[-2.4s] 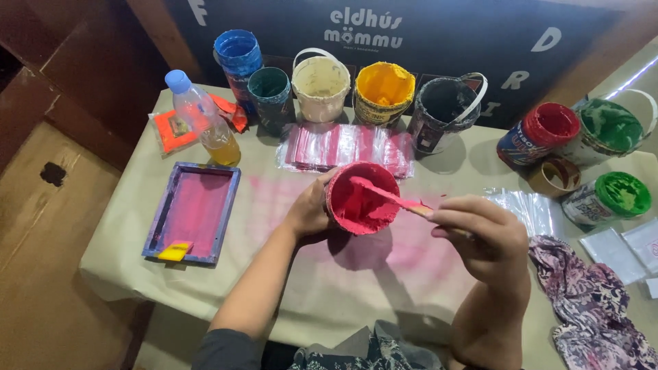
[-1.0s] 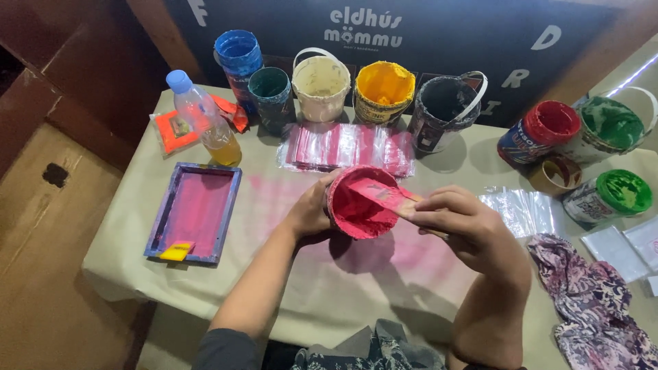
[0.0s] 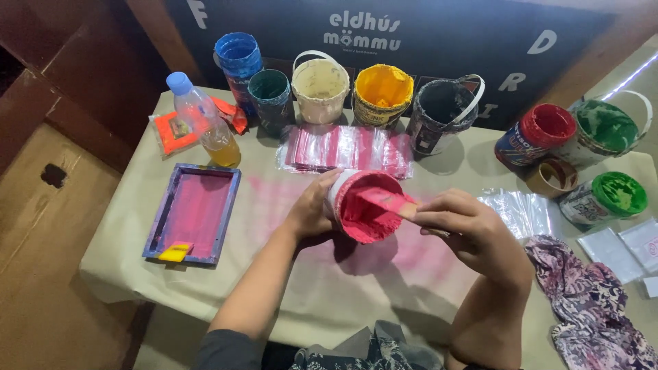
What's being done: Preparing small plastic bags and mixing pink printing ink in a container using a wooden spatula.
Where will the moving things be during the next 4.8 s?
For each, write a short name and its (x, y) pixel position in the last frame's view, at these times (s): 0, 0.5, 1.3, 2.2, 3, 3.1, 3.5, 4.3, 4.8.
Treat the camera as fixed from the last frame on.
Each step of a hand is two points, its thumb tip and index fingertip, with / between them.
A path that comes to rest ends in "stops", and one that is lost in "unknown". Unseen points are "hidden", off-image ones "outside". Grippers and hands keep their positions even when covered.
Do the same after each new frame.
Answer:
wooden spatula: (403, 207) (388, 212) (400, 209) (387, 215) (386, 203) (392, 199) (402, 194) (408, 188) (429, 192)
left hand: (351, 224)/(341, 178) (348, 224)/(343, 182) (351, 224)/(340, 181) (346, 220)/(331, 175) (344, 218)/(334, 177) (345, 218)/(334, 177) (346, 217)/(331, 175) (343, 217)/(330, 176) (341, 213)/(327, 174)
right hand: (421, 229)/(407, 223) (398, 226)/(390, 223) (414, 226)/(404, 220) (403, 232)/(394, 225) (389, 209)/(384, 204) (395, 204)/(390, 200) (413, 182)/(408, 186) (433, 169)/(428, 169) (466, 176)/(457, 176)

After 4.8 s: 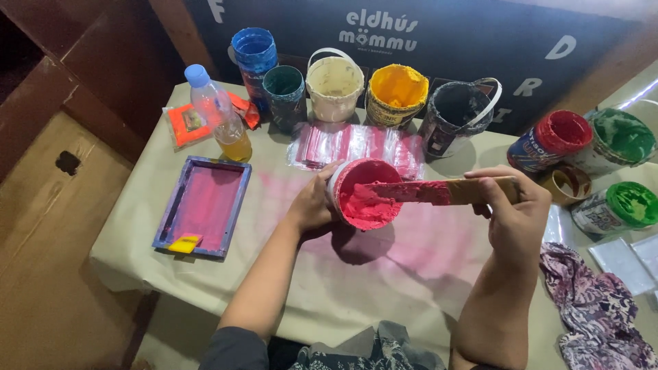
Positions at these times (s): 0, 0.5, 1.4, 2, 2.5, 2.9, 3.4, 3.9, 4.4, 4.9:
wooden spatula: (442, 192) (432, 205) (379, 200) (418, 218) (380, 219) (417, 200) (387, 220) (411, 195) (389, 207) (404, 194)
right hand: (481, 178)/(471, 177) (466, 198)/(457, 193) (378, 203)/(376, 198) (444, 244)/(437, 225) (387, 222)/(388, 227) (432, 211)/(425, 205) (406, 225)/(399, 223) (428, 190)/(424, 183) (398, 208)/(394, 200) (416, 187)/(417, 183)

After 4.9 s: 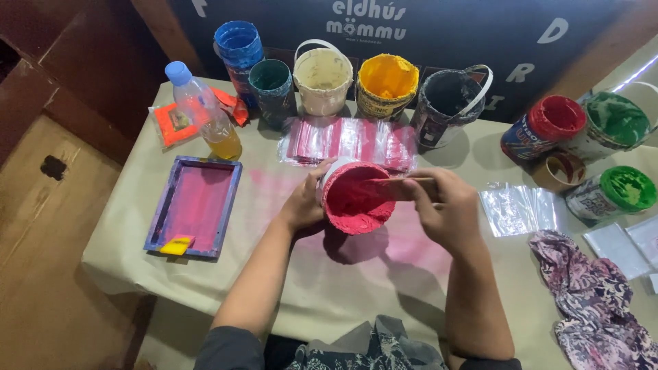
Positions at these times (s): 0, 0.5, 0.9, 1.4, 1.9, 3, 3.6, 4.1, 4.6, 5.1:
wooden spatula: (396, 188) (410, 226) (368, 208) (422, 205) (411, 228) (403, 214) (382, 193) (395, 190) (403, 197) (377, 193)
right hand: (408, 180)/(409, 176) (435, 246)/(424, 231) (378, 208)/(374, 211) (448, 218)/(441, 213) (423, 249)/(427, 234) (413, 234)/(419, 226) (394, 203)/(386, 207) (402, 194)/(398, 179) (425, 204)/(420, 197) (391, 201)/(384, 207)

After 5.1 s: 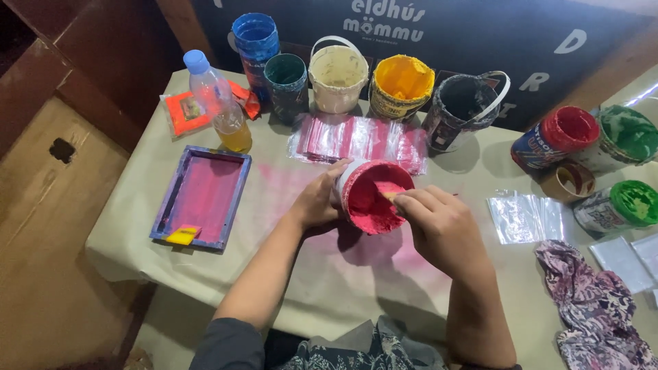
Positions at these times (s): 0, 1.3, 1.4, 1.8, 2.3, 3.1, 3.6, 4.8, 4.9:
wooden spatula: (392, 194) (389, 220) (400, 223) (416, 194) (389, 194) (429, 202) (395, 188) (385, 196) (381, 202)
right hand: (406, 202)/(399, 208) (401, 238)/(396, 239) (419, 244)/(413, 241) (435, 217)/(425, 210) (399, 206)/(390, 203) (467, 235)/(454, 228) (415, 198)/(403, 199) (396, 208)/(384, 207) (393, 217)/(383, 218)

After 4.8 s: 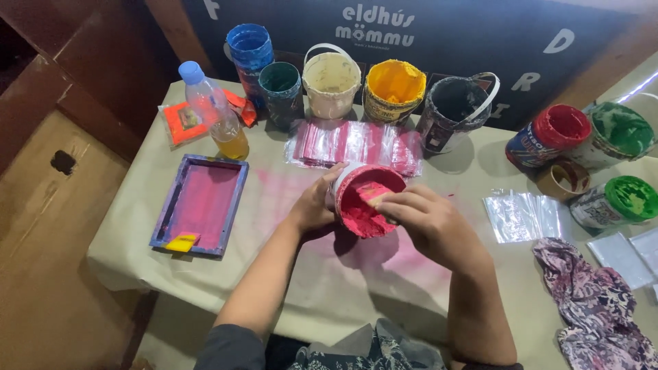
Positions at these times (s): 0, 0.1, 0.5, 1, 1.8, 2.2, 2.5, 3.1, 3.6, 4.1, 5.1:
wooden spatula: (378, 198) (375, 205) (380, 228) (402, 207) (398, 224) (406, 212) (388, 195) (394, 221) (392, 206) (381, 231) (391, 200)
right hand: (389, 210)/(378, 209) (387, 219)/(377, 220) (395, 246)/(389, 250) (424, 223)/(412, 215) (427, 247)/(411, 238) (430, 242)/(422, 222) (400, 210)/(387, 208) (418, 234)/(406, 225) (415, 225)/(399, 212) (399, 259)/(385, 259) (402, 216)/(394, 212)

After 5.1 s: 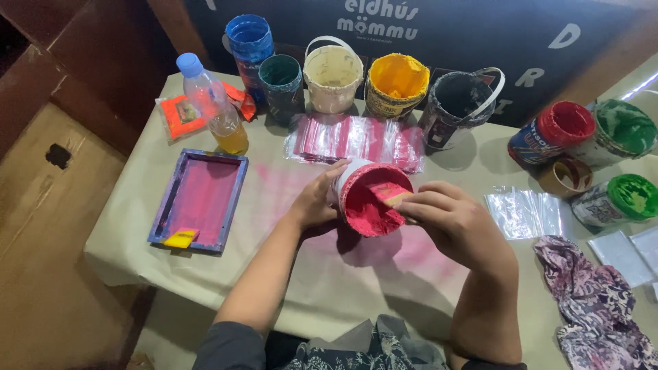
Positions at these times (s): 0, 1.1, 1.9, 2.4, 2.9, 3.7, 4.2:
wooden spatula: (395, 197) (395, 218) (411, 191) (416, 220) (380, 192) (395, 222) (404, 197)
right hand: (406, 213)/(398, 209) (413, 226)/(405, 224) (421, 193)/(420, 191) (443, 233)/(441, 219) (389, 189)/(385, 188) (413, 230)/(407, 235) (419, 210)/(415, 206)

